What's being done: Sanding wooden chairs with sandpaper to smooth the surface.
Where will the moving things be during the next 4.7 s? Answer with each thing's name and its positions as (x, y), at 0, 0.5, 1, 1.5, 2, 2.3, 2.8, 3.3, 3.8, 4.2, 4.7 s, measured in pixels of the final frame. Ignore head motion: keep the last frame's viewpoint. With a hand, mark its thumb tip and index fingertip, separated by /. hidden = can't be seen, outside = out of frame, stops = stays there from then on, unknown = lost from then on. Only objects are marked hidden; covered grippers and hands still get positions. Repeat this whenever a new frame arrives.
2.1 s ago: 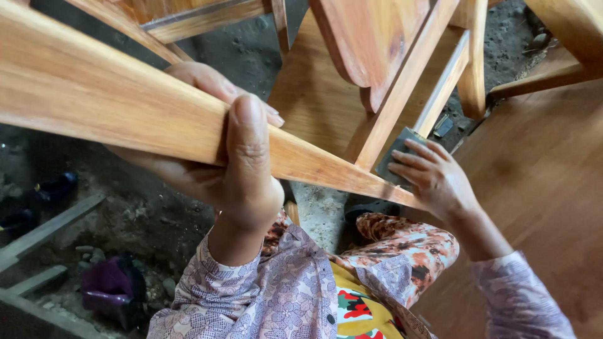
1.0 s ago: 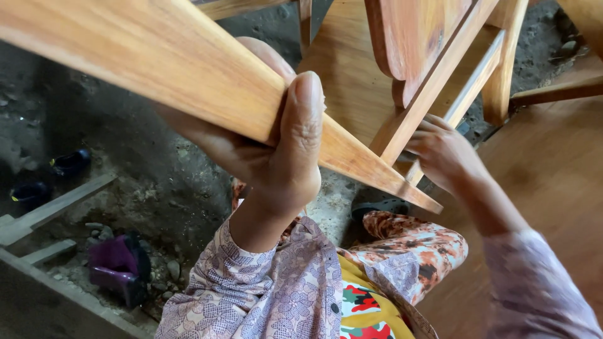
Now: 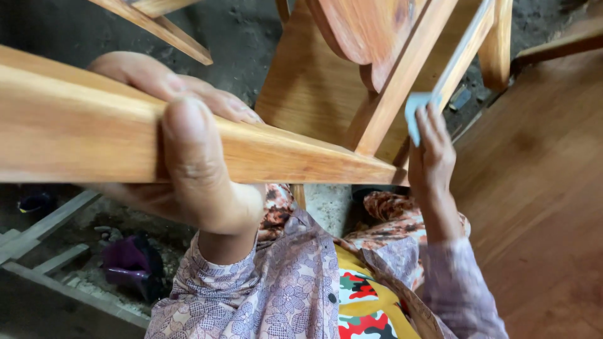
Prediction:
wooden chair with carved backrest: (400, 85) (399, 88) (432, 45) (447, 50) (443, 71) (436, 88) (421, 123) (407, 147) (411, 144) (407, 138) (411, 143)
grey-blue sandpaper pad: (417, 111) (425, 103) (467, 48) (426, 123) (478, 34) (459, 70) (391, 177) (394, 189) (335, 188) (404, 188) (394, 185)
left hand: (194, 121)/(68, 94) (193, 125)/(132, 101) (208, 94)/(187, 94) (209, 95)/(191, 96) (198, 110)/(168, 99) (186, 110)/(82, 90) (175, 113)/(7, 107) (169, 112)/(22, 72) (157, 97)/(20, 66) (143, 89)/(3, 70) (139, 114)/outside
right hand: (421, 134)/(423, 111) (421, 117)/(429, 97) (464, 60)/(466, 49) (423, 137)/(431, 117) (472, 53)/(479, 31) (452, 83)/(460, 64) (381, 186)/(388, 170) (392, 198)/(397, 182) (327, 199)/(340, 186) (396, 203)/(401, 189) (390, 200)/(393, 186)

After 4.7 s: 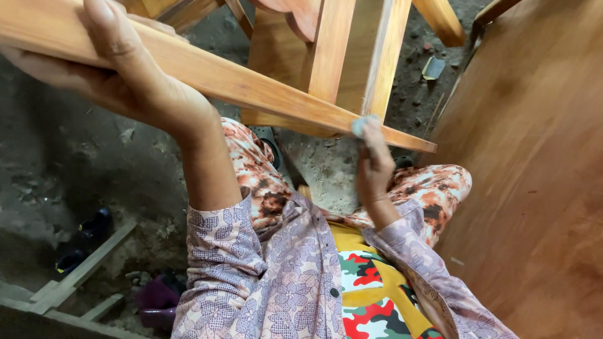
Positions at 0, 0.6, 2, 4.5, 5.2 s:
wooden chair with carved backrest: (331, 45) (331, 46) (334, 52) (331, 56) (332, 60)
grey-blue sandpaper pad: (365, 127) (341, 120) (352, 127) (356, 113) (393, 127)
left hand: (89, 17)/outside (88, 17)/outside (81, 15)/(27, 12) (101, 30)/(31, 19) (105, 28)/(26, 53)
right hand: (365, 143)/(364, 128) (343, 135)/(343, 117) (352, 142)/(356, 123) (359, 137)/(353, 118) (393, 150)/(389, 124)

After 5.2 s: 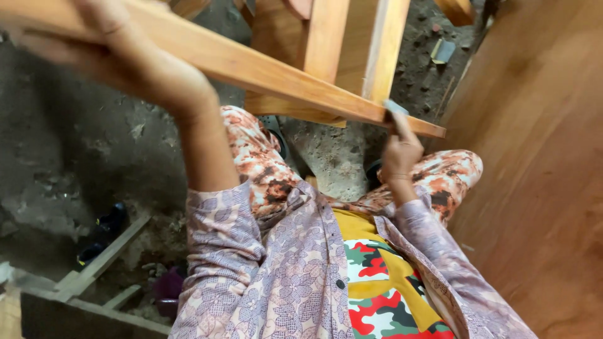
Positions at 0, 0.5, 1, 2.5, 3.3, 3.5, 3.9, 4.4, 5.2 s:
wooden chair with carved backrest: (326, 36) (333, 26) (331, 14) outside (332, 3) (330, 4) (330, 9) (330, 4) outside
grey-blue sandpaper pad: (395, 108) (391, 106) (317, 103) (347, 136) (275, 83) (251, 66) (221, 48) outside hidden
left hand: (86, 3)/(21, 39) (74, 0)/(62, 3) outside/(12, 23) (329, 147)/(338, 137) (292, 112)/(301, 96) (270, 87)/(274, 66) (250, 68)/(253, 51) (127, 13)/outside outside
right hand: (396, 132)/(391, 105) (393, 128)/(386, 110) (322, 124)/(320, 99) (327, 144)/(328, 136) (336, 112)/(348, 91) (338, 113)/(347, 89) (338, 114)/(348, 93) (335, 114)/(348, 93) (340, 113)/(353, 95)

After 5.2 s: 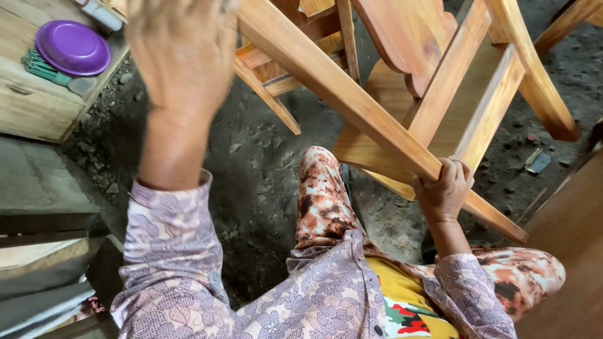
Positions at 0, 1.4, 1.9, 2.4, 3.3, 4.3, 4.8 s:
grey-blue sandpaper pad: hidden (331, 85) (305, 62) (285, 33) (318, 80) (325, 82) (335, 82)
left hand: outside/(214, 3) (343, 107)/(353, 92) (317, 95)/(334, 75) (281, 58)/(301, 29) (327, 106)/(339, 85) (338, 104)/(357, 87) (350, 105)/(363, 91)

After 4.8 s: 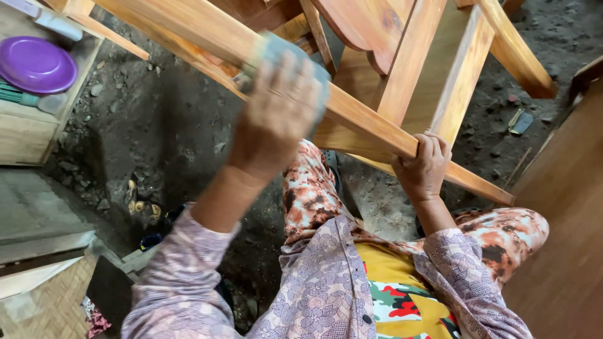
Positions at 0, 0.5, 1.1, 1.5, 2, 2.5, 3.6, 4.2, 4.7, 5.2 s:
wooden chair with carved backrest: (409, 64) (411, 59) (416, 53) (415, 48) (416, 48) (417, 47) (415, 52) (417, 52) (415, 56) (413, 56)
grey-blue sandpaper pad: (288, 72) (286, 65) (310, 93) (289, 72) (309, 88) (312, 89) (289, 68) (270, 52) (252, 36) (259, 35)
left hand: (309, 94)/(319, 77) (298, 84)/(312, 65) (317, 113)/(335, 96) (299, 86)/(310, 69) (329, 115)/(335, 97) (326, 116)/(335, 100) (298, 91)/(317, 72) (197, 21)/(202, 41) (262, 70)/(275, 36) (270, 62)/(282, 36)

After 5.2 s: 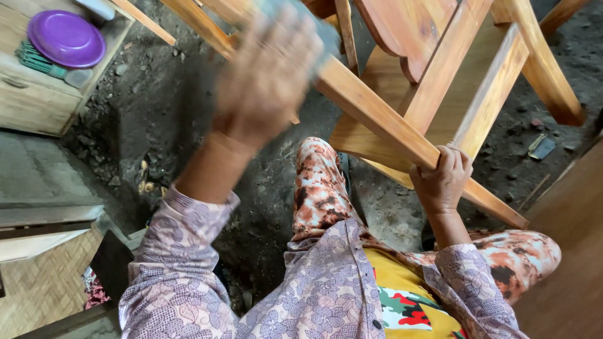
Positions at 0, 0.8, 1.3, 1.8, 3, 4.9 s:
wooden chair with carved backrest: (443, 68) (433, 77) (430, 77) (429, 79) (428, 80) (446, 60)
grey-blue sandpaper pad: (300, 30) (350, 89) (356, 86) (340, 73) (366, 95) hidden
left hand: (306, 58)/(322, 33) (357, 112)/(373, 98) (363, 108)/(379, 94) (348, 92)/(364, 76) (372, 120)/(386, 103) unknown

